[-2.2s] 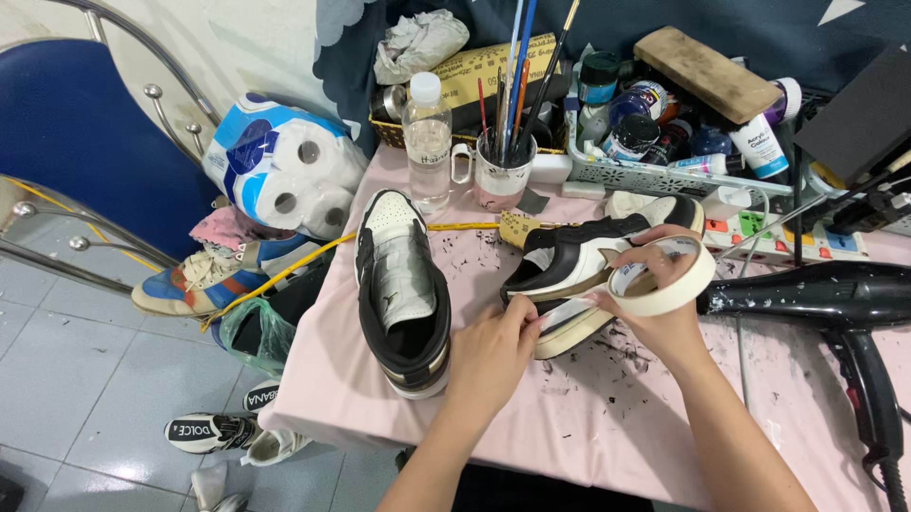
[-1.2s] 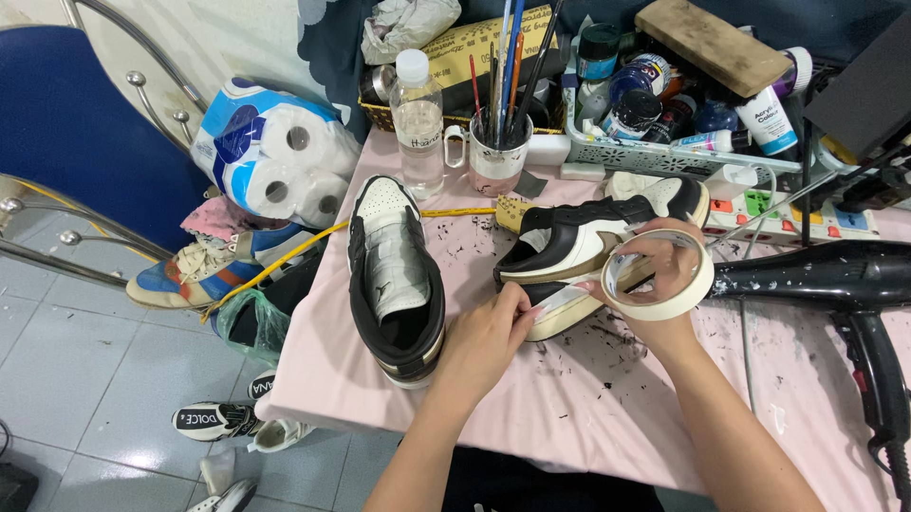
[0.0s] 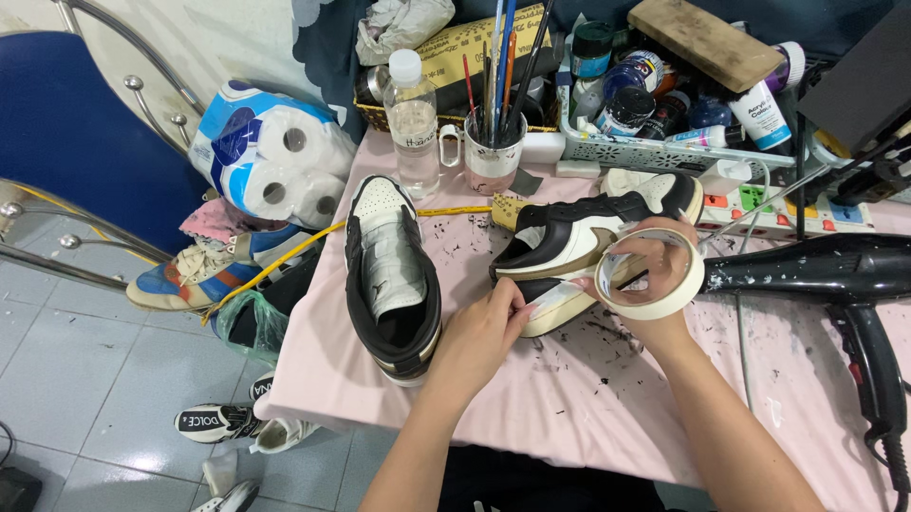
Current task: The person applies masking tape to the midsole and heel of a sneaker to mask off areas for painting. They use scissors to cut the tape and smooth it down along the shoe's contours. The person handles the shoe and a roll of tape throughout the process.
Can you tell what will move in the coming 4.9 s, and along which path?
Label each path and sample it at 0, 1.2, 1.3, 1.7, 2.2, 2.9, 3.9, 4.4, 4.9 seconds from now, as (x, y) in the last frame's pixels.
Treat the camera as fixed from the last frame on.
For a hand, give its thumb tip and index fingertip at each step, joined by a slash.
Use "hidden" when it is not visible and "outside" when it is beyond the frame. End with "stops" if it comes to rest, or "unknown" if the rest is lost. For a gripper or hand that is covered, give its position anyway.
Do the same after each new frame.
roll of masking tape: (649, 272) (649, 267) (650, 267) (654, 263) (664, 237) (689, 192) (714, 203) (687, 223) (714, 209)
left hand: (531, 309)/(511, 304) (512, 312)/(491, 294) (510, 312)/(491, 297) (583, 287)/(531, 219) (575, 292)/(542, 242) (568, 292)/(539, 242) (567, 292)/(539, 239) (560, 290)/(535, 239) (568, 298)/(536, 240)
right hand: (575, 280)/(621, 245) (575, 277)/(616, 245) (575, 277)/(619, 246) (590, 280)/(619, 236) (635, 260)/(661, 195) (638, 222)/(660, 198) (658, 241)/(669, 232) (651, 239)/(655, 224) (658, 229)/(666, 221)

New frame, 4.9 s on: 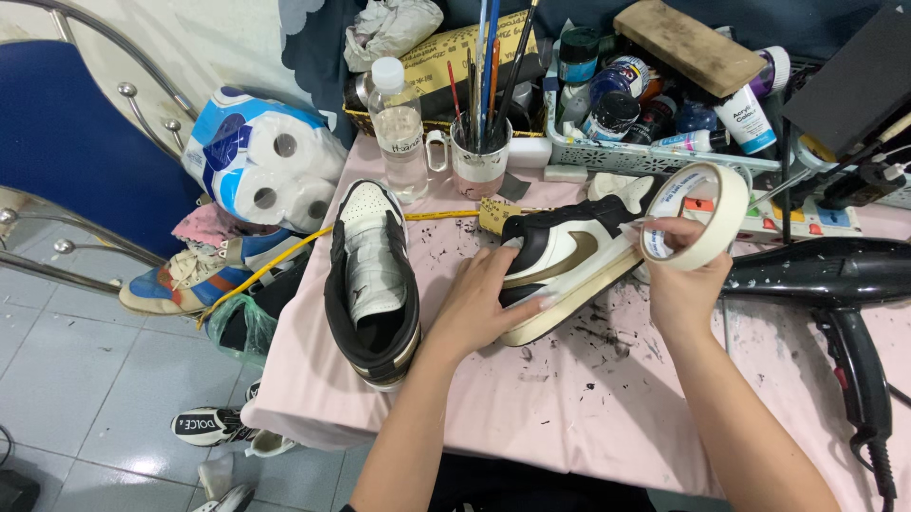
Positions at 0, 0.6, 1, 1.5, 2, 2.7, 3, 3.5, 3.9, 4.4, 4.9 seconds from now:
black and white sneaker with brown swoosh: (578, 253) (583, 253) (588, 250) (597, 245) (599, 244) (597, 243) (596, 241) (598, 241) (601, 237) (590, 246) (593, 249)
roll of masking tape: (695, 215) (673, 217) (670, 217) (698, 212) (728, 192) (720, 177) (733, 179) (717, 185) (714, 188) (710, 191) (723, 188)
left hand: (548, 303)/(519, 245) (553, 302)/(518, 247) (572, 283)/(516, 223) (604, 266)/(571, 206) (614, 269)/(572, 205) (607, 258)/(573, 204) (602, 259)/(570, 209) (604, 259)/(573, 207) (604, 255)/(578, 195) (624, 248)/(575, 211) (635, 249)/(574, 205)
right hand: (640, 235)/(648, 227) (631, 237)/(641, 227) (629, 235)/(640, 223) (639, 240)/(651, 229) (657, 239)/(671, 212) (657, 209)/(672, 197) (665, 210)/(671, 209) (653, 216)/(664, 203) (652, 221)/(663, 206) (651, 224)/(660, 206) (665, 221)/(674, 200)

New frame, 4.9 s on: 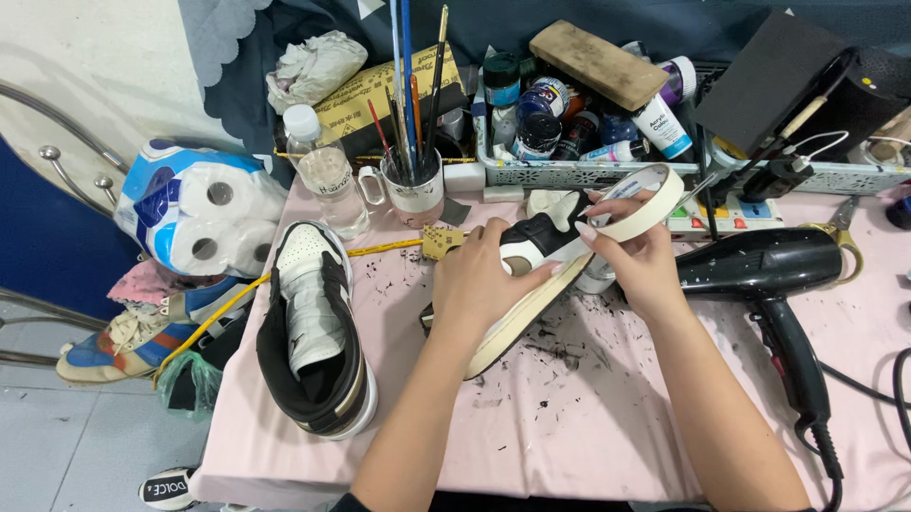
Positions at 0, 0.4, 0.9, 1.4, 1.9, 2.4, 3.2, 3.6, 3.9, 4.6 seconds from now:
black and white sneaker with brown swoosh: (522, 273) (529, 278) (516, 280) (512, 282) (512, 283) (513, 288) (517, 292) (519, 304) stops
roll of masking tape: (635, 203) (653, 203) (675, 213) (659, 194) (654, 186) (650, 184) (673, 201) (691, 221) (692, 234) (704, 219)
left hand: (559, 270)/(501, 231) (543, 302)/(494, 243) (522, 311)/(478, 259) (522, 320)/(474, 263) (522, 322)/(475, 263) (523, 334)/(476, 271) (538, 327)/(482, 271) (555, 327)/(496, 284) (545, 323)/(493, 275) (543, 326)/(490, 273)
right hand: (587, 239)/(593, 218) (616, 242)/(662, 165) (609, 252)/(643, 182) (589, 237)/(628, 156) (592, 234)/(629, 148) (598, 241)/(644, 111) (606, 247)/(693, 136) (617, 272)/(716, 154) (627, 290)/(715, 156) (623, 273)/(721, 142)

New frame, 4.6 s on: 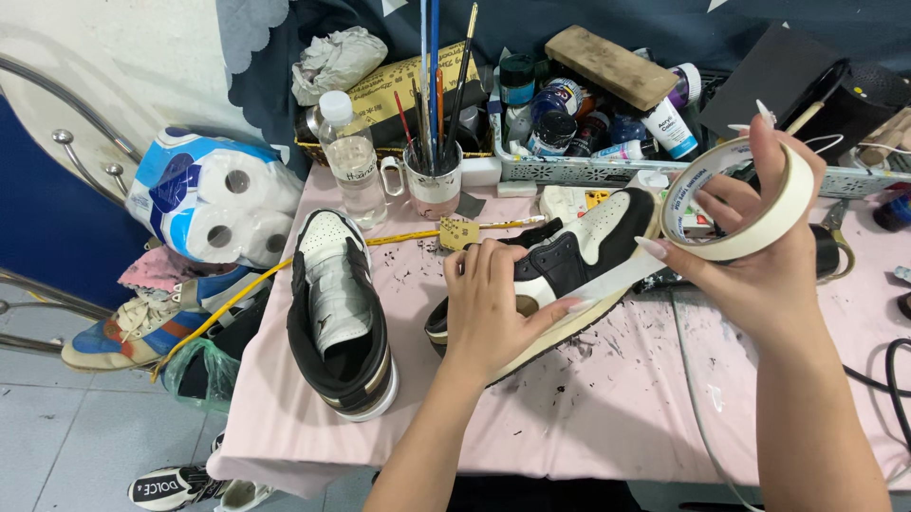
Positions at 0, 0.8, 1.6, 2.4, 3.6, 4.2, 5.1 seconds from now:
black and white sneaker with brown swoosh: (549, 280) (551, 280) (551, 283) (552, 286) (537, 296) stops
roll of masking tape: (736, 198) (727, 197) (720, 188) (720, 191) (722, 197) (721, 202) (763, 210)
left hand: (573, 305)/(521, 255) (575, 303)/(521, 254) (577, 309)/(529, 259) (573, 317)/(526, 273) (555, 329)/(505, 284) (571, 303)/(533, 273) (574, 327)/(521, 272)
right hand: (654, 252)/(757, 125) (658, 249)/(747, 126) (643, 238)/(743, 112) (643, 237)/(767, 120) (651, 250)/(788, 121) (645, 252)/(786, 125) (675, 271)/(802, 121)

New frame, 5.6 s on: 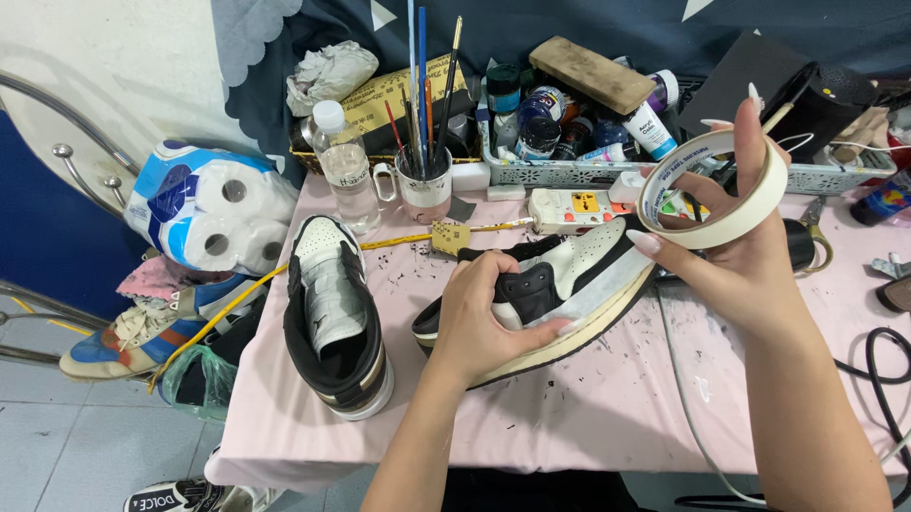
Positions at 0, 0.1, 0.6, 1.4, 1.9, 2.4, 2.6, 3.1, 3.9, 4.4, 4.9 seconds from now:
black and white sneaker with brown swoosh: (532, 294) (533, 296) (535, 299) (546, 311) (598, 322) (598, 314) (595, 313) (593, 321) (591, 328) (567, 346) (562, 356)
roll of masking tape: (712, 188) (711, 188) (697, 185) (718, 213) (865, 297) (812, 339) (819, 324) (801, 312) (790, 339) (744, 375) (735, 373)
left hand: (565, 329)/(515, 274) (565, 331)/(515, 275) (562, 336)/(514, 283) (569, 342)/(517, 268) (651, 380)/(665, 334) (620, 369)/(649, 366) (622, 375)/(647, 372) (618, 398)/(638, 400) (600, 387)/(619, 376) (603, 420)/(620, 395) (599, 433)/(608, 428)
right hand: (639, 247)/(748, 111) (637, 248)/(743, 102) (638, 256)/(709, 103) (653, 278)/(739, 120) (731, 324)/outside (719, 356)/outside (730, 350)/(907, 261) (727, 345)/(858, 232) (715, 364)/(872, 271) (669, 407)/(816, 305) (661, 406)/(789, 292)

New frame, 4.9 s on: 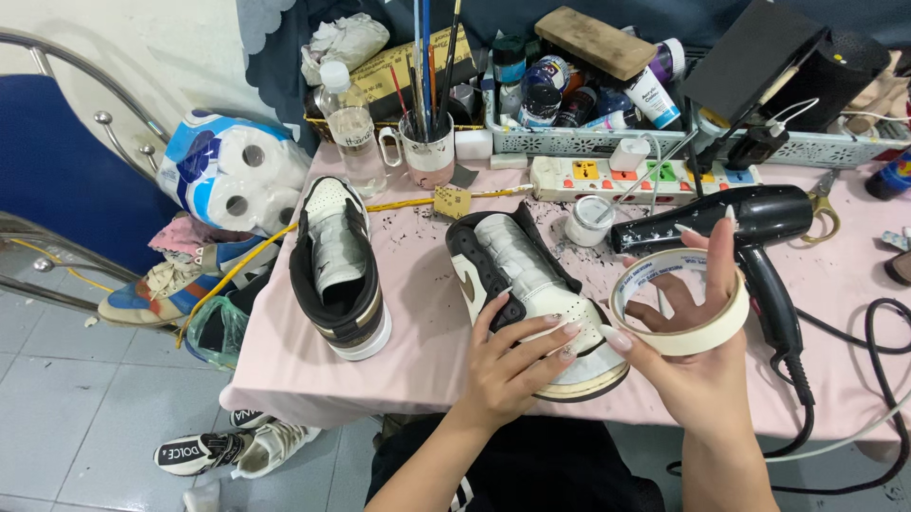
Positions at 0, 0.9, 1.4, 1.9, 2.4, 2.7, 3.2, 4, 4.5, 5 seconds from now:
black and white sneaker with brown swoosh: (530, 294) (527, 259) (474, 279) (466, 294) stops
roll of masking tape: (679, 300) (652, 273) (575, 295) (557, 304) (562, 307) (564, 311) (565, 313) (533, 313) (580, 319) (546, 294)
left hand: (561, 364)/(567, 357) (547, 343)/(539, 347) (499, 351)/(447, 326) (480, 392)/(450, 355) (478, 397)/(449, 368) (477, 393)/(446, 371) (479, 392)/(445, 371) (471, 393)/(448, 376) (473, 390)/(438, 377) (471, 404)/(439, 382)
right hand: (613, 334)/(729, 223) (602, 291)/(719, 190) (513, 312)/(509, 275) (499, 352)/(518, 305) (508, 340)/(521, 307) (513, 348)/(563, 262) (510, 345)/(528, 315) (500, 351)/(529, 258) (524, 340)/(562, 282) (506, 333)/(517, 311)

